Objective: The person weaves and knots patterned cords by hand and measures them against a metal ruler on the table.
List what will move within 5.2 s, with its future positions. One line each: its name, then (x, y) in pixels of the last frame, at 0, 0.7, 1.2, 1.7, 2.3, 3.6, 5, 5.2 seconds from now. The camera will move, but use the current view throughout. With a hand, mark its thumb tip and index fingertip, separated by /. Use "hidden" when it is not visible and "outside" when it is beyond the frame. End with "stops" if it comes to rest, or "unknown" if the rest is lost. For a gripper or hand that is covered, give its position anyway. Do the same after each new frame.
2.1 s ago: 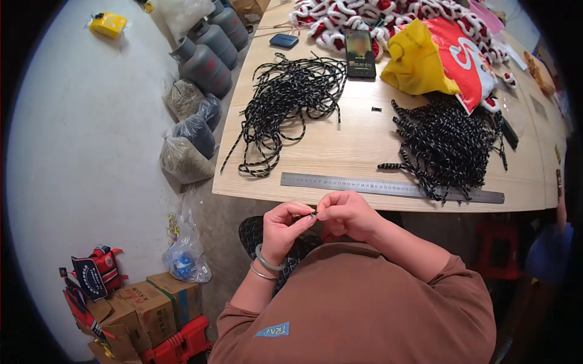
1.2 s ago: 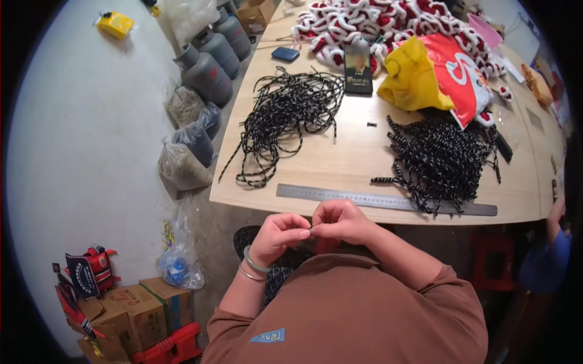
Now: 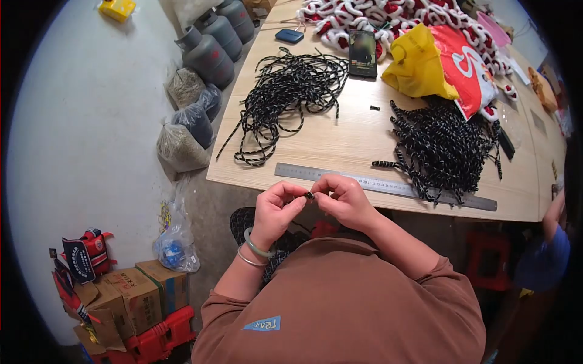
black cord with white flecks: (309, 196) (313, 201) (317, 215) (310, 215) (308, 185) (293, 175) (325, 178) (323, 178)
left hand: (306, 199)/(305, 193) (307, 203)/(311, 198) (304, 216)/(305, 219) (303, 206)/(297, 218) (294, 191)/(301, 197) (294, 203)/(279, 181) (303, 205)/(296, 169) (303, 205)/(297, 169)
right hand: (317, 196)/(314, 195) (315, 207)/(314, 199) (326, 220)/(334, 214) (319, 220)/(324, 218) (310, 225)/(303, 191) (309, 179)/(311, 179) (347, 181)/(349, 182) (345, 181)/(347, 182)

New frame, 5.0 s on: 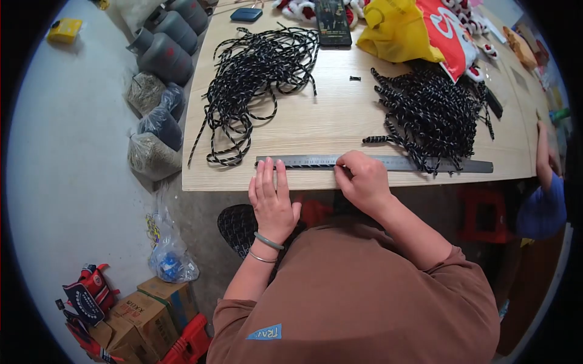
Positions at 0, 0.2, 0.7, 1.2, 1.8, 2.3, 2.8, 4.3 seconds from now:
black cord with white flecks: (314, 167) (312, 166) (323, 186) (288, 174) (273, 167) (271, 193) (284, 196) (308, 205)
left hand: (294, 198)/(280, 162) (294, 199)/(280, 163) (316, 192)/(316, 187) (248, 171)/(245, 170) (253, 169)/(250, 166) (255, 201)/(251, 198) (262, 188)/(257, 173) (296, 218)/(313, 213)
right hand: (340, 166)/(343, 167) (338, 166)/(340, 167) (330, 189)/(329, 186) (325, 183)/(324, 176) (290, 168)/(293, 166) (292, 186)/(294, 187) (299, 197)/(306, 193) (325, 202)/(307, 185)

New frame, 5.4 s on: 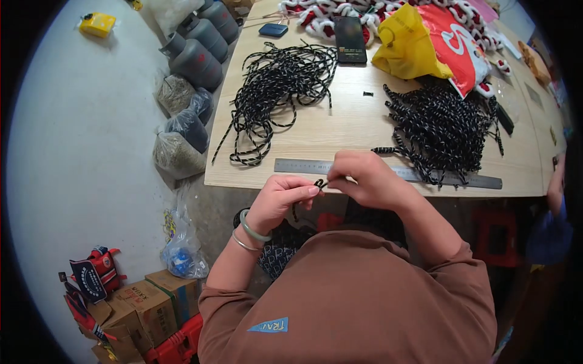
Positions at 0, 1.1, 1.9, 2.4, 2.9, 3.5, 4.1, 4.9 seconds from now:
black cord with white flecks: (320, 185) (310, 180) (328, 188) (298, 174) (321, 198) (299, 176) (320, 186) (306, 196)
left hand: (314, 189)/(320, 192) (306, 187)/(304, 184) (320, 196)/(320, 188) (293, 179)/(289, 176) (310, 193)/(313, 185) (291, 181)/(287, 175) (316, 197)/(313, 189) (304, 179)/(304, 173)
right hand: (335, 186)/(334, 178) (323, 185)/(316, 186) (317, 179)/(325, 181) (332, 196)/(326, 183) (322, 187)/(315, 182) (328, 177)/(323, 170) (315, 172)/(315, 173) (317, 188)/(308, 177)

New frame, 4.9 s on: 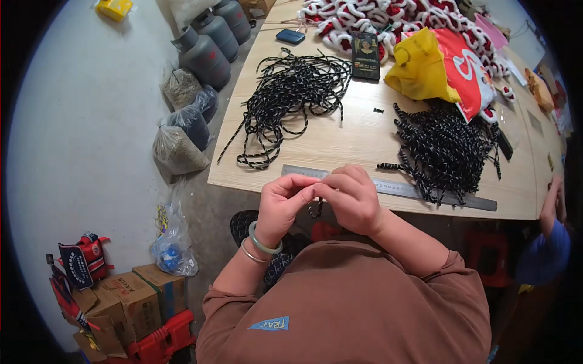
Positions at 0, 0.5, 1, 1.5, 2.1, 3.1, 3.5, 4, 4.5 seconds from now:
black cord with white flecks: (317, 204) (334, 193) (315, 180) (327, 206) (332, 188) (341, 199) (330, 185) (321, 202) (329, 187)
left hand: (315, 188)/(316, 182) (312, 201)/(320, 196) (307, 186)/(302, 181) (318, 195)/(319, 188) (319, 193)/(318, 189) (326, 204)/(328, 199) (319, 193)/(316, 186) (316, 190)/(318, 181) (313, 188)/(316, 182)
right hand: (329, 198)/(322, 186) (322, 182)/(324, 187) (317, 208)/(321, 202) (331, 198)/(326, 190) (324, 195)/(324, 192) (330, 181)/(333, 184) (319, 202)/(321, 197) (329, 196)/(324, 188) (329, 181)/(330, 180)

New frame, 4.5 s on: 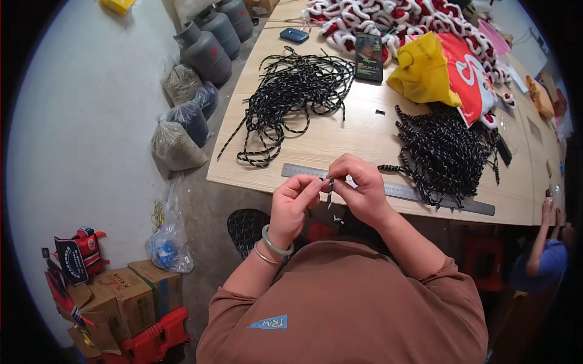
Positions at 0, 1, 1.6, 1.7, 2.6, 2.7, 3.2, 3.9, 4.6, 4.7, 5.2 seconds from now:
black cord with white flecks: (331, 187) (328, 204) (333, 211) (331, 206) (330, 202) (329, 203) (324, 215) (327, 178) (324, 188) (317, 178) (288, 164)
left hand: (314, 187)/(318, 181) (318, 201)/(322, 194) (328, 209)/(328, 200) (330, 205)/(328, 196) (329, 203)/(325, 193) (327, 199)/(324, 192) (321, 207)/(321, 199) (259, 188)/(263, 150) (319, 201)/(328, 199) (313, 190)/(325, 189) (293, 169)/(300, 162)
right hand: (331, 180)/(332, 179) (334, 198)/(333, 196) (341, 206)/(345, 204) (339, 202)/(342, 200) (333, 196)/(336, 193) (336, 195)/(339, 191) (346, 174)/(342, 166) (337, 184)/(332, 175) (332, 186)/(325, 176) (337, 171)/(324, 165) (317, 202)/(314, 208)

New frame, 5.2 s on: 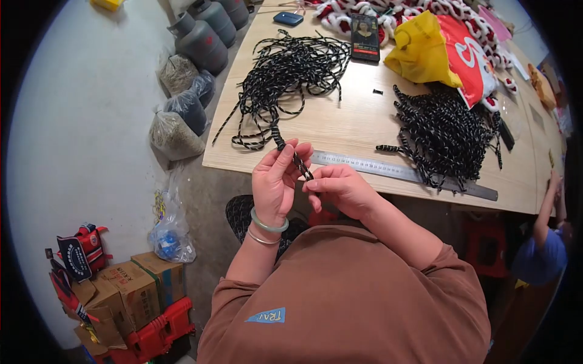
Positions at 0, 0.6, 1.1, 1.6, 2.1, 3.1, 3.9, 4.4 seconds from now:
black cord with white flecks: (281, 144) (279, 142) (315, 171) (323, 179) (322, 179) (328, 186) (323, 182) (325, 180)
left hand: (286, 149)/(294, 142) (285, 146)/(292, 141) (314, 185)/(321, 181) (312, 189)/(318, 182) (308, 186)/(315, 178) (316, 194)/(319, 190) (317, 196)/(322, 194) (322, 196)/(325, 194)
right hand: (312, 183)/(310, 189) (319, 175)/(302, 180) (330, 159)/(320, 155) (342, 167)/(338, 169) (345, 168)/(336, 168) (345, 179)/(338, 177) (342, 177)/(330, 172) (338, 169)/(332, 166)

